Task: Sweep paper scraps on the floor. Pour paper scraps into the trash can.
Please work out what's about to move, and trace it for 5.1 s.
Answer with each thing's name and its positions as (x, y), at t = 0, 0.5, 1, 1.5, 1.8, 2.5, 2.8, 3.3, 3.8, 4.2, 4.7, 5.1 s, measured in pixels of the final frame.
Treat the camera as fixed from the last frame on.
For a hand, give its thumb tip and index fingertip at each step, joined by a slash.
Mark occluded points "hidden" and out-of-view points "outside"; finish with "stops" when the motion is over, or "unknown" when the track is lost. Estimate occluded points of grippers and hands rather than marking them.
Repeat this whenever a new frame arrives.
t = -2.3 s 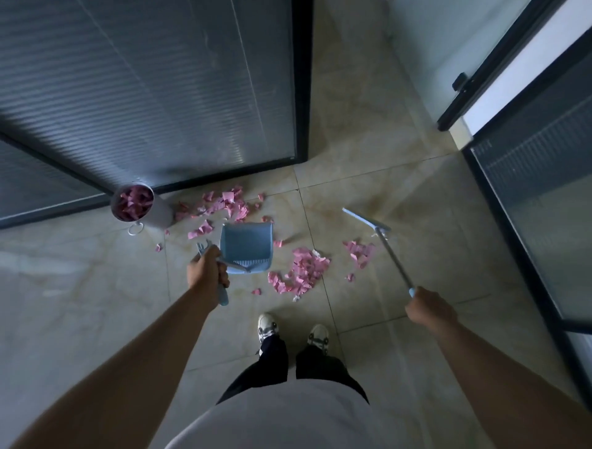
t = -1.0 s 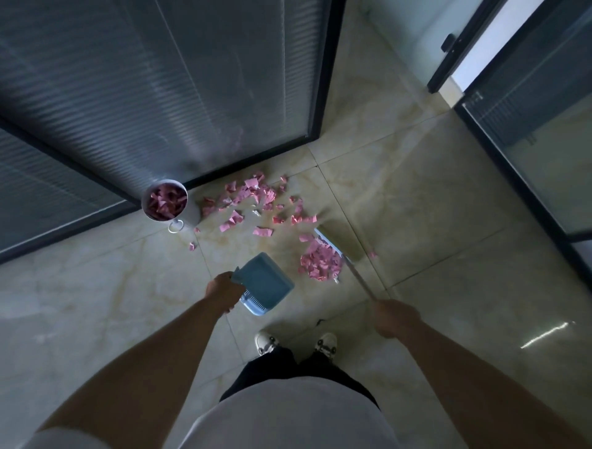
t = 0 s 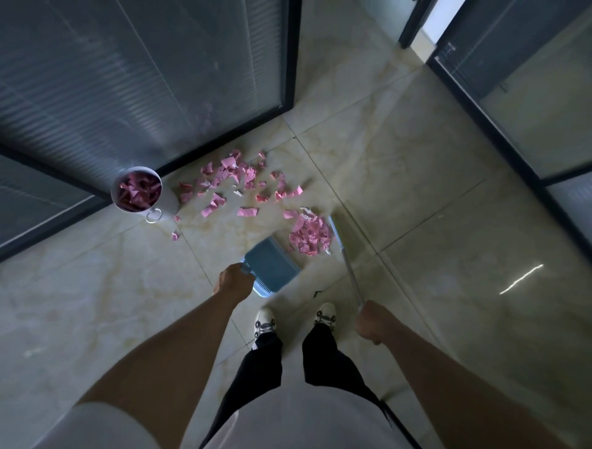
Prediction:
blue long-handled dustpan: (271, 266) (277, 265) (274, 267) (258, 268) (261, 264) (244, 274) (229, 279) (222, 278) (210, 287) (161, 314) outside outside
blue broom with metal handle: (347, 261) (315, 274) (339, 252) (314, 243) (299, 259) (293, 244) (261, 252) (254, 271) (258, 242) (229, 251) (214, 271) (224, 264)
pile of pink paper scraps: (310, 234) (289, 240) (278, 245) (267, 248) (263, 249) (250, 268) (238, 271) (237, 273) (237, 273) (211, 272) (84, 244) (84, 207)
left hand: (249, 272)/(249, 273) (260, 273)/(260, 277) (255, 275)/(253, 271) (235, 279)/(233, 279) (241, 276)/(240, 276) (224, 284)/(222, 286) (206, 289)/(204, 288) (203, 289)/(204, 289) (180, 278)/(188, 287) (48, 277)/(58, 277) (55, 232)/(69, 247) (151, 227)/(147, 235)
right hand: (365, 319)/(366, 317) (338, 337)/(343, 338) (369, 306)/(369, 311) (333, 294)/(336, 287) (337, 311)/(337, 300) (329, 283)/(326, 272) (299, 286)/(300, 277) (311, 283)/(313, 278) (311, 277)/(316, 275) (289, 273)/(294, 275) (275, 286)/(279, 284) (275, 282)/(283, 286)

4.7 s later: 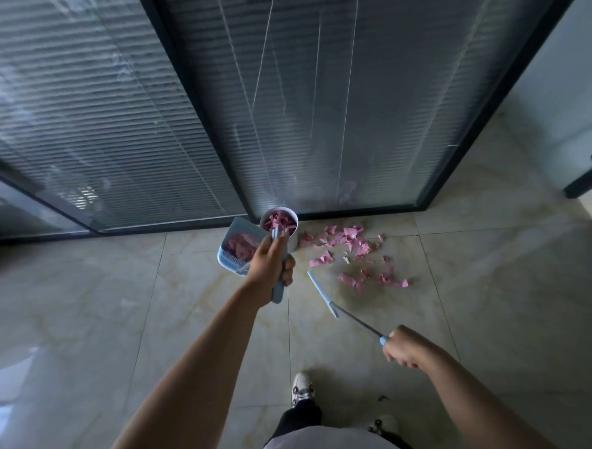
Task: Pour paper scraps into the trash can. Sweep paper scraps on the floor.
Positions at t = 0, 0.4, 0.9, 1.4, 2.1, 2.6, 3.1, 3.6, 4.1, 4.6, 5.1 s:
blue long-handled dustpan: (240, 248) (250, 216) (249, 204) (255, 205) (263, 191) (259, 186) (220, 267) (205, 305) (274, 272) (315, 261) (316, 247)
blue broom with metal handle: (344, 312) (351, 311) (356, 304) (356, 310) (358, 313) (356, 315) (324, 300) (277, 285) (327, 250) (357, 220) (343, 214)
pile of pink paper scraps: (241, 246) (251, 215) (259, 208) (272, 216) (280, 224) stops
left hand: (289, 236)/(288, 248) (323, 257)/(315, 261) (334, 275)/(324, 272) (335, 289)/(326, 281) (326, 308)/(322, 293) (323, 312)/(320, 301) (304, 284)/(296, 289) (244, 286)/(240, 292) (263, 265)/(260, 269) (293, 252)/(294, 256) (291, 245)/(292, 248)
right hand: (393, 352)/(393, 354) (391, 350)/(395, 358) (396, 350)/(396, 356) (400, 361)/(400, 364) (400, 367)/(401, 369) (396, 369)/(397, 371) (374, 354)/(374, 354) (316, 302)/(317, 311) (369, 263)/(376, 266) (397, 233)/(403, 239) (379, 223)/(383, 230)

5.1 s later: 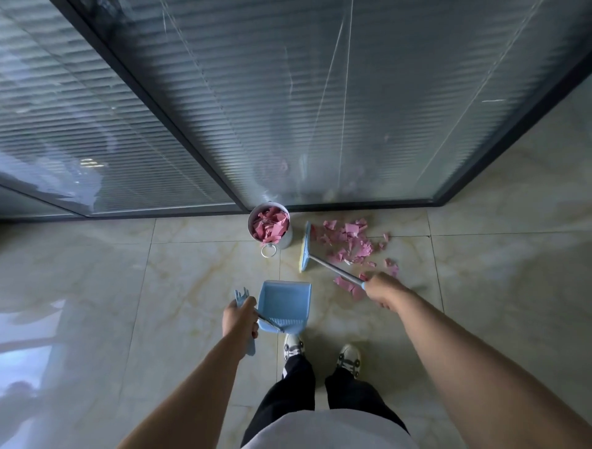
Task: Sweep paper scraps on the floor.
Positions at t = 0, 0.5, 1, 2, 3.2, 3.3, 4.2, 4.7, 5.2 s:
blue long-handled dustpan: (284, 306) (278, 299) (279, 295) (300, 291) (296, 293) (296, 293) (290, 296) (281, 299) (268, 302)
blue broom with metal handle: (323, 263) (326, 252) (325, 258) (411, 254) (380, 243) (377, 242) (395, 281) (375, 316) (306, 320)
pile of pink paper scraps: (350, 244) (352, 244) (356, 250) (357, 253) (342, 267) (343, 268) (340, 284) (338, 286) (314, 286)
left hand: (252, 305)/(254, 309) (256, 292)/(257, 297) (251, 285)/(253, 291) (270, 290)/(273, 290) (263, 297)/(263, 295) (261, 298)/(262, 296) (260, 292)/(263, 288) (263, 297)/(265, 293) (259, 299)/(259, 292)
right hand: (366, 284)/(373, 288) (360, 280)/(371, 286) (367, 293)/(361, 300) (431, 294)/(439, 293) (404, 281)/(415, 278) (400, 284)/(407, 282) (438, 358)/(444, 352) (388, 375)/(399, 372) (340, 379)/(349, 373)

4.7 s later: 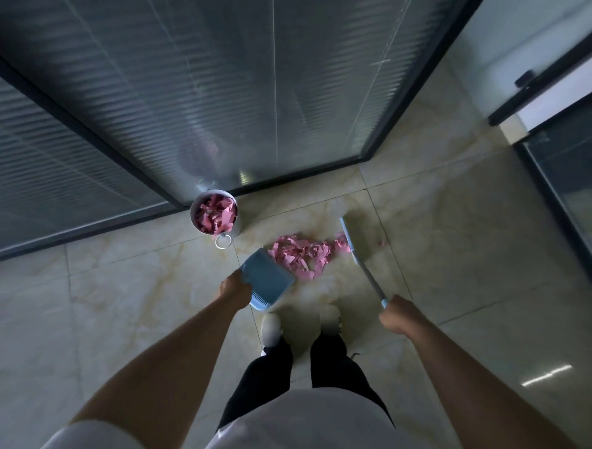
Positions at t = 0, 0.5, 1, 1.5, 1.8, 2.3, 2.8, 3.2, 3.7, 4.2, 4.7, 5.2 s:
blue long-handled dustpan: (265, 279) (252, 286) (256, 287) (271, 293) (274, 311) (234, 348) (201, 358) (202, 360) (197, 360) (188, 340) stops
blue broom with metal handle: (361, 264) (300, 288) (323, 279) (408, 273) (422, 282) (348, 319) (246, 380) (228, 383) (275, 311) (248, 289) (255, 313) (230, 345)
pile of pink paper scraps: (302, 256) (266, 268) (262, 280) (273, 289) (276, 307) (238, 344) (205, 354) (204, 356) (195, 356) (187, 336) stops
left hand: (247, 282)/(246, 279) (243, 286)/(239, 279) (248, 286)/(243, 282) (242, 303)/(238, 300) (224, 340)/(220, 335) (197, 363)/(195, 354) (177, 375)/(182, 358) (182, 372)/(184, 358) (166, 381)/(171, 371) (163, 374)/(168, 360) (168, 366)/(170, 354) (168, 370)/(169, 357)
right hand: (388, 309)/(393, 304) (351, 328)/(355, 321) (383, 340)/(386, 327) (439, 338)/(444, 328) (424, 323)/(434, 319) (357, 384)/(355, 370) (273, 433)/(275, 445) (274, 436)/(287, 423) (311, 378)/(321, 371) (292, 328)/(304, 327) (325, 381)/(329, 370) (273, 395)/(279, 384)

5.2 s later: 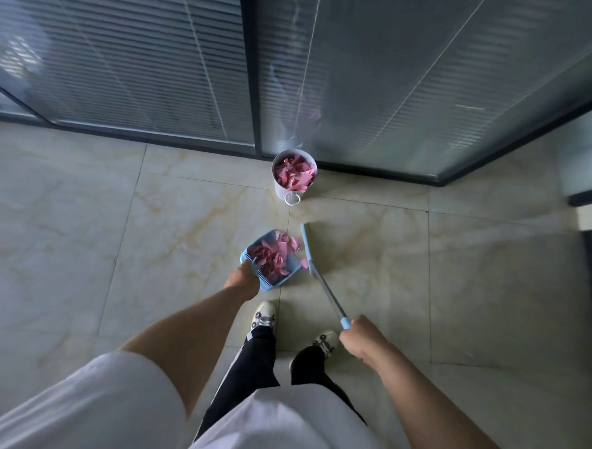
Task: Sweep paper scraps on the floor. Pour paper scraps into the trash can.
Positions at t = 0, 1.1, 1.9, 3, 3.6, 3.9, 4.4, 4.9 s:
blue long-handled dustpan: (272, 260) (270, 266) (285, 288) (274, 262) (310, 188) (312, 173) (322, 170) (320, 163)
blue broom with metal handle: (318, 276) (304, 291) (365, 293) (385, 308) (394, 307) (395, 308) (398, 311) (399, 310)
pile of pink paper scraps: (273, 256) (269, 263) (280, 276) (254, 228) (264, 168) (267, 156) (283, 157) (286, 152)
left hand: (250, 275)/(249, 267) (247, 278)/(249, 273) (268, 283)/(265, 285) (251, 226)/(255, 241) (319, 211)/(311, 226) (357, 233)/(339, 238) (366, 265)/(343, 258) (360, 283)/(338, 265)
right hand: (350, 332)/(351, 328) (362, 351)/(355, 342) (387, 366)/(387, 366) (407, 349)/(413, 358) (407, 351)/(403, 361) (412, 351)/(405, 354) (416, 354)/(410, 358) (420, 354)/(415, 355)

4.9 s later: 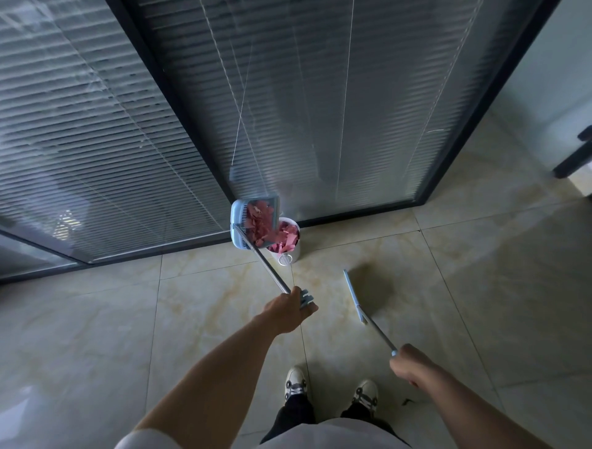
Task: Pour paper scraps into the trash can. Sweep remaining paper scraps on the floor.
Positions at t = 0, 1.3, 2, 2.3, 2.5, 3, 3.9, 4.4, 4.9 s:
blue long-handled dustpan: (254, 222) (242, 217) (265, 198) (255, 203) (241, 225) (229, 289) (247, 302) (264, 301) (257, 312)
blue broom with metal handle: (371, 321) (368, 323) (368, 325) (367, 322) (365, 315) (343, 266) (320, 232) (311, 278) (293, 268)
pile of pink paper scraps: (261, 223) (279, 233) stops
left hand: (316, 305)/(300, 296) (321, 310)/(305, 300) (319, 330)/(306, 316) (321, 332)/(307, 318) (320, 328)/(302, 319) (278, 315)/(269, 318) (234, 316)/(236, 318) (240, 310)/(242, 314) (229, 323)/(232, 326)
right hand: (399, 357)/(401, 361) (396, 363)/(398, 366) (397, 365)/(398, 369) (395, 362)/(395, 365) (390, 347)/(394, 349) (369, 302)/(373, 298) (347, 259)/(348, 258) (350, 323)/(348, 317) (324, 306)/(326, 303)

